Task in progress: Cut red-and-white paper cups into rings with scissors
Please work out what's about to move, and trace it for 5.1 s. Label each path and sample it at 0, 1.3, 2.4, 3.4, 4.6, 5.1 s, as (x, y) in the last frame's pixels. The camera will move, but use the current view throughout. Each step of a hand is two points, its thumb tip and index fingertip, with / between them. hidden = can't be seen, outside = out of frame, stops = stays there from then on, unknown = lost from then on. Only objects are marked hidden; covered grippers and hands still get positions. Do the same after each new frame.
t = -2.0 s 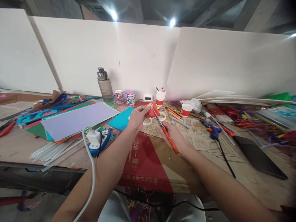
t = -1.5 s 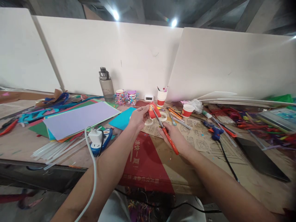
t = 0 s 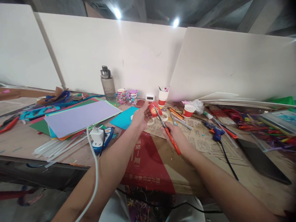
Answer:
left hand: (151, 100)/(151, 107) (156, 104)/(152, 109) (152, 100)/(152, 106) (152, 101)/(149, 106) (157, 104)/(152, 109) (157, 105)/(152, 111)

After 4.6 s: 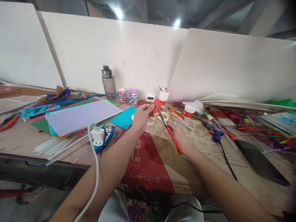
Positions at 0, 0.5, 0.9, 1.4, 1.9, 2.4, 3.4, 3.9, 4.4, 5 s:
red-and-yellow-handled scissors: (169, 129) (168, 130) (168, 129) (171, 127) (180, 122) (176, 123) (176, 126) (173, 126) stops
red-and-white paper cup body: (157, 107) (157, 109) (157, 109) (162, 117) (162, 117) (162, 117) (163, 120) (151, 111) (151, 108) (154, 107)
thin red paper ring: hidden hidden hidden (153, 111) (160, 117) (159, 116) hidden hidden hidden hidden
left hand: (157, 104)/(153, 109) (158, 105)/(152, 111) (158, 106)/(153, 111) (155, 106)/(152, 110) (165, 110)/(162, 115) (168, 120)/(165, 112) (167, 119)/(166, 114) (160, 107)/(156, 109) (159, 107)/(153, 108) (161, 110)/(154, 108)
right hand: (163, 128)/(168, 133) (163, 129)/(167, 133) (162, 129)/(166, 133) (163, 125)/(167, 130) (168, 119)/(174, 118) (171, 124)/(172, 121) (167, 122)/(171, 122) (162, 123)/(167, 123) (162, 125)/(166, 128) (161, 125)/(166, 129)

